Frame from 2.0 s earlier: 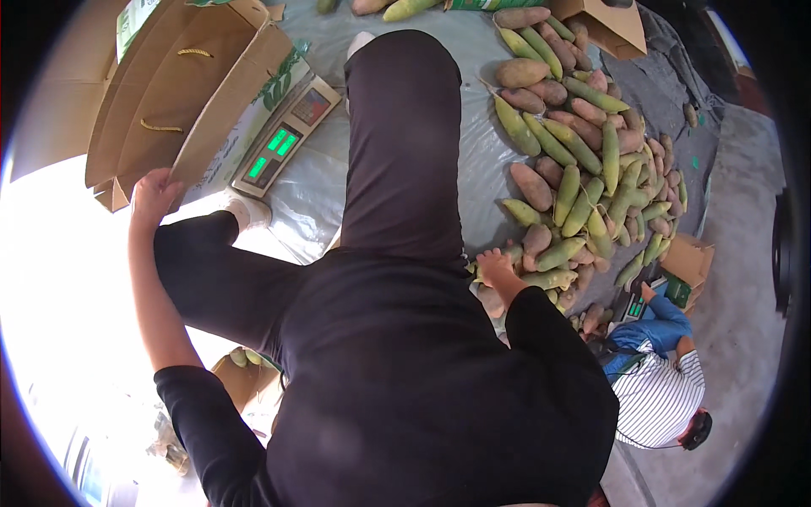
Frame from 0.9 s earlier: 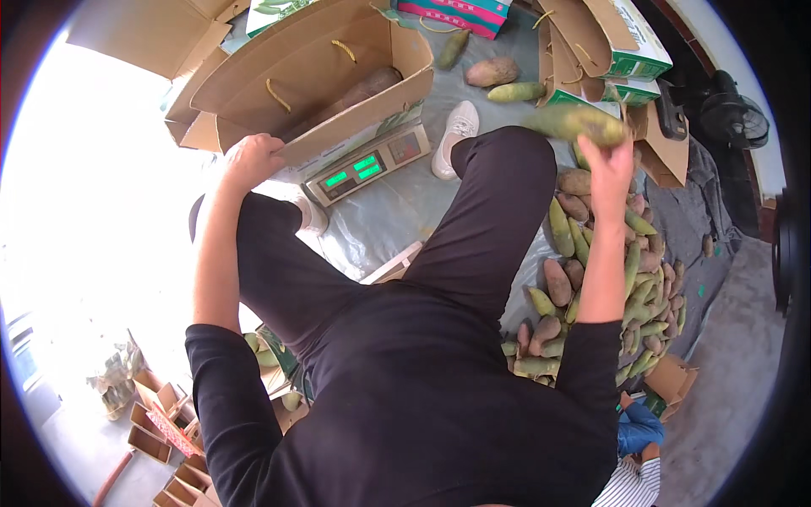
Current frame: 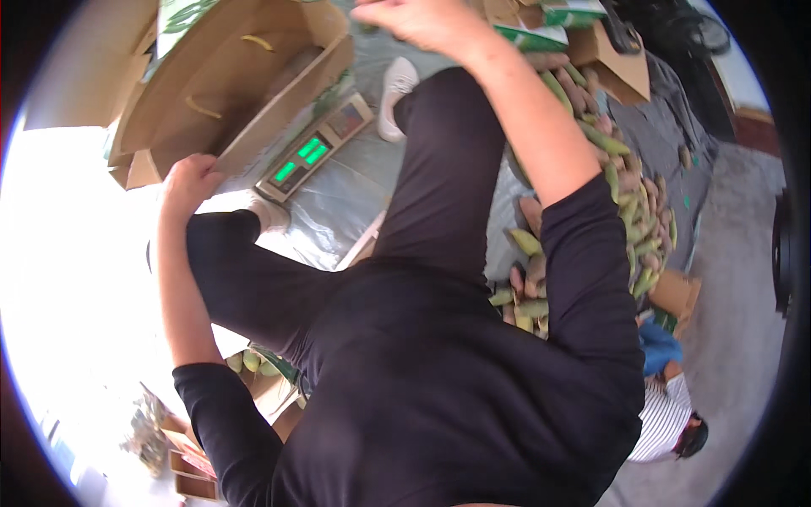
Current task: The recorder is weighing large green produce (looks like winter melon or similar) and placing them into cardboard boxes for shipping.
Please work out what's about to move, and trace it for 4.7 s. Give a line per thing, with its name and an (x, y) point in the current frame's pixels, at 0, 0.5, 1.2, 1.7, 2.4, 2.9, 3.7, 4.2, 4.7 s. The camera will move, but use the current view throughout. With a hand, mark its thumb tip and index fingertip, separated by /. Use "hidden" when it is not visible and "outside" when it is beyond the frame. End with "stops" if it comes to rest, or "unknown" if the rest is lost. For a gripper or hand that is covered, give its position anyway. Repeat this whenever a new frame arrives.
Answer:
green radish with thin root: hidden hidden (566, 277) (548, 271) (439, 2) (253, 97) (246, 110) stops
left hand: (216, 175)/(211, 171) (214, 172)/(209, 164) (210, 171)/(205, 161) (220, 173)/(216, 171) (224, 180)/(225, 168) (227, 181)/(226, 169) (217, 177)/(217, 164) (211, 169)/(211, 153) (214, 187)/(213, 175)
right hand: (364, 16)/outside (526, 221)/(529, 220) (559, 279)/(574, 282) (541, 263)/(533, 265) (474, 51)/outside (230, 118)/(233, 116) (533, 109)/(530, 102) (486, 264)/(494, 255) (464, 251)/(465, 242)

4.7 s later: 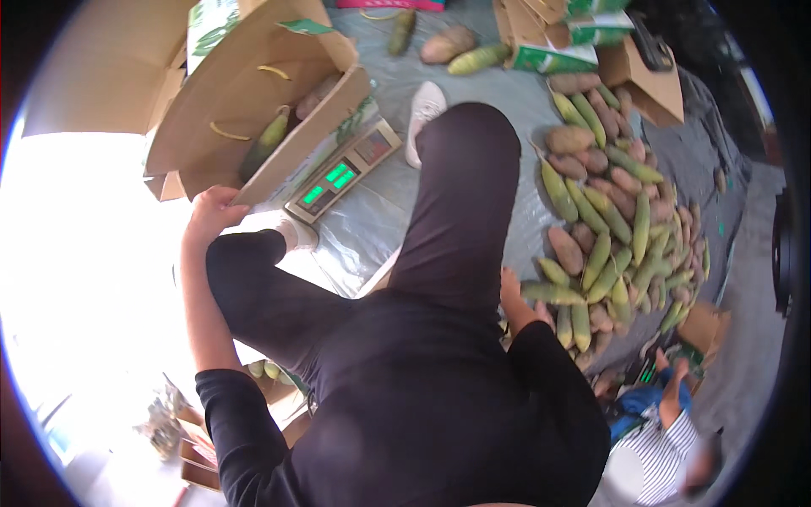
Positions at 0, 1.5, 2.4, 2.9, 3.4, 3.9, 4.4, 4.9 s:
reddish-brown radish: hidden (293, 89) (339, 108) stops
long green radish: (553, 294) (553, 294) (553, 294) (553, 294) (553, 294) (549, 295) (553, 292) (548, 273)
left hand: (242, 210)/(242, 199) (254, 217)/(258, 196) (247, 211)/(249, 190) (246, 183)/(246, 170) (224, 180)/(224, 173) (231, 179)/(228, 171) (249, 185)/(244, 180) (250, 196)/(248, 190)
right hand: (494, 279)/(496, 270) (283, 104)/(290, 51) (448, 52)/(450, 36) (548, 279)/(548, 281) (571, 302)/(574, 302) (573, 294)/(583, 297) (587, 295)/(589, 291) (578, 255)/(578, 245)

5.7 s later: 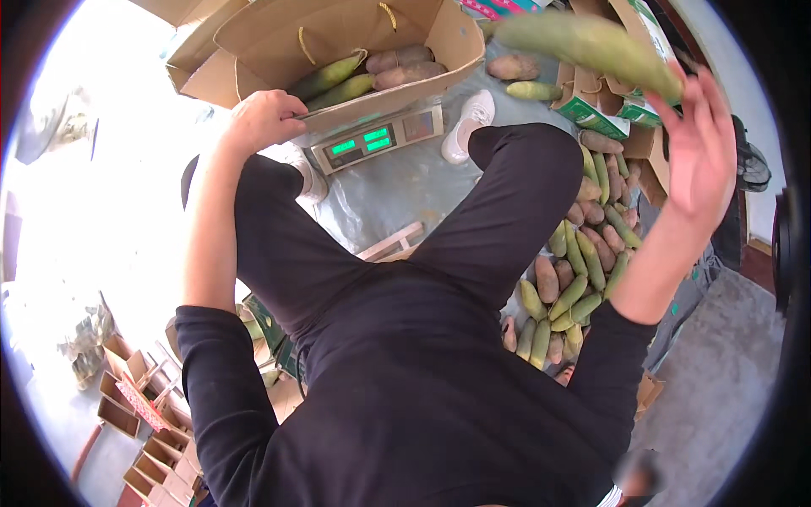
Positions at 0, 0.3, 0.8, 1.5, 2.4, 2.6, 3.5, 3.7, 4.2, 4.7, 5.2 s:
long green radish: (585, 48) (328, 42) (352, 85) stops
long green radish: (496, 333) (496, 333) (496, 333) (496, 333) (484, 331) (488, 333) (561, 238) (594, 167) (379, 36) (330, 75) (330, 75)
left hand: (299, 127)/(302, 115) (296, 126)/(300, 113) (290, 128)/(293, 119) (282, 115)/(286, 106) (282, 111)/(277, 106) (293, 110)/(288, 106) (303, 120)/(299, 112) (300, 120)/(297, 114) (306, 116)/(302, 111) (293, 120)/(292, 109) (278, 107)/(278, 99)
right hand: (700, 107)/(686, 73) outside (506, 36)/(496, 25) (517, 300)/(511, 300) (502, 325)/(500, 322) (505, 325)/(507, 318) (579, 253)/(579, 248) (627, 185)/(625, 182) outside (598, 86)/(594, 74) (532, 233)/(531, 226)

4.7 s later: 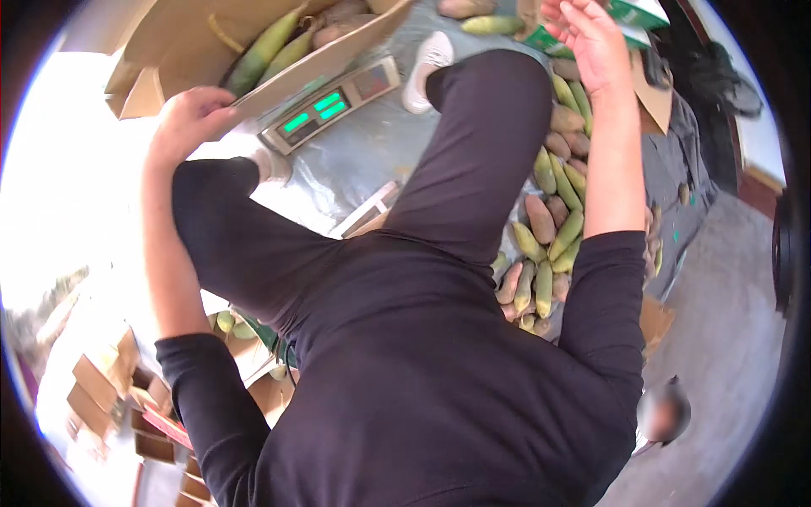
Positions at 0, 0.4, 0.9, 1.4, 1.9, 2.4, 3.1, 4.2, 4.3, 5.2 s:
short green radish: hidden (503, 254) (503, 254) (503, 254) (534, 191) (563, 120) outside (315, 23) stops
left hand: (227, 112)/(226, 100) (211, 103)/(210, 94) (217, 90)/(212, 86) (233, 86)/(225, 85) (232, 91)/(226, 89) (234, 92)/(227, 91) (231, 95)/(225, 93) (218, 89)/(213, 87) (219, 89)/(214, 87) (211, 83)/(209, 82)
right hand: (564, 6)/outside (518, 175)/(516, 168) (490, 262)/(495, 262) (487, 252)/(486, 255) (473, 237)/(484, 236) (538, 136)/(558, 119) outside outside stops

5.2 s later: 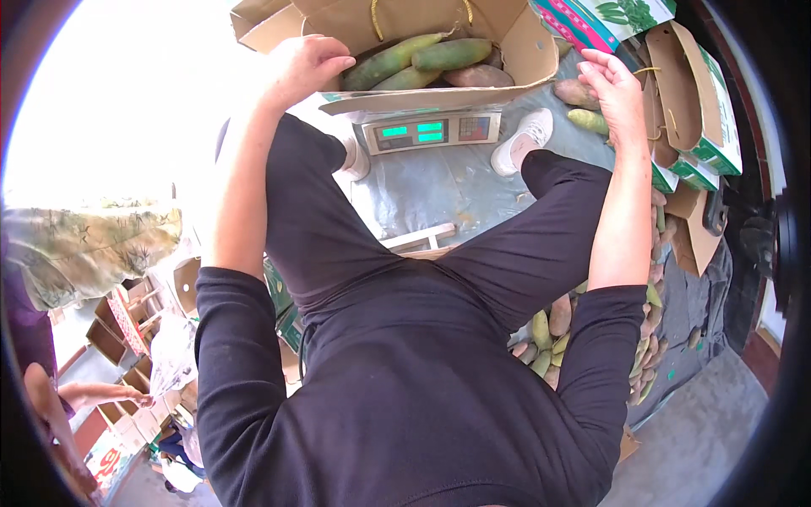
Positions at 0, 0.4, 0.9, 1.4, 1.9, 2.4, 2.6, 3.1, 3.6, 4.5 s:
open cardboard gift box with yellow handles: (428, 48) (428, 48) (428, 48) (428, 48) (428, 48) (428, 48) (428, 48) (428, 48) (423, 36) (413, 30)
reddish-brown radish: (479, 77) (479, 77) (479, 77) (479, 77) (479, 77) (479, 77) (479, 77) (479, 77) (477, 74) (463, 68)
long green radish: (408, 80) (408, 80) (408, 80) (408, 80) (408, 80) (408, 80) (408, 80) (408, 80) (393, 86) (390, 84)
left hand: (347, 60)/(343, 58) (344, 60)/(341, 57) (332, 52)/(330, 47) (301, 32)/(289, 15) (312, 48)/(290, 37) (312, 49)/(297, 47) (314, 52)/(303, 53) (314, 49)/(312, 54) (319, 45)/(320, 52) (306, 55)/(309, 63)
right hand: (583, 63)/(582, 51) (581, 64)/(579, 50) (577, 62)/(577, 49) (570, 56)/(572, 43) (565, 54)/(569, 42) (560, 54)/(563, 41) (554, 53)/(558, 39) (568, 17)/(566, 10) (545, 27)/(536, 35) (543, 6)/(531, 14)

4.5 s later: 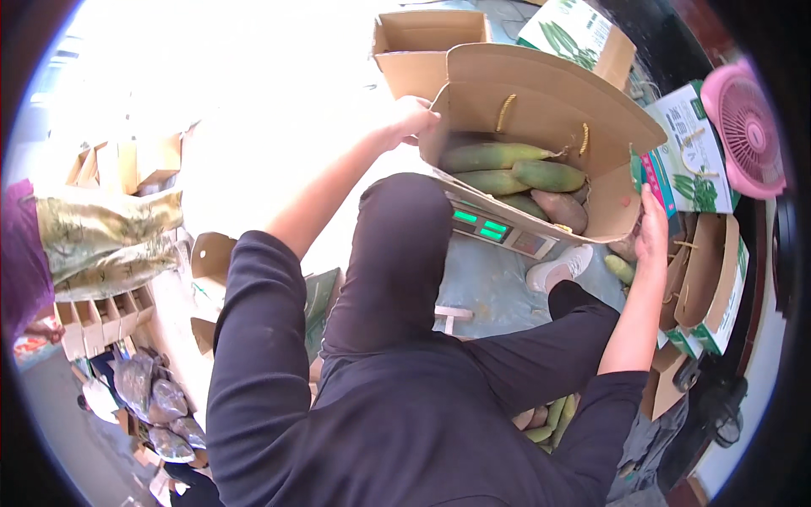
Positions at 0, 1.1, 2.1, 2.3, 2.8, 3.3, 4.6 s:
open cardboard gift box with yellow handles: (539, 152) (244, 229) (292, 217) (292, 217) hidden hidden hidden
long green radish: (492, 156) (251, 209) hidden hidden hidden hidden hidden
short green radish: (549, 175) (270, 219) hidden hidden hidden hidden hidden
green and white cardboard gift box: (712, 281) (712, 281) (712, 281) (712, 281) (712, 281) (710, 280) (586, 186)
left hand: (437, 118)/(435, 126) (218, 202)/(212, 199) (217, 181)/(200, 174) (209, 163)/(193, 155) (462, 151)/(480, 124) (474, 162)/(492, 139) (462, 164)/(475, 135)
right hand: (644, 185)/(630, 183) (297, 234)/(319, 228) (609, 215)/(615, 210) (654, 274)/(657, 271) (676, 312)/(689, 314) (686, 312)/(698, 321) (711, 262)/(710, 234)

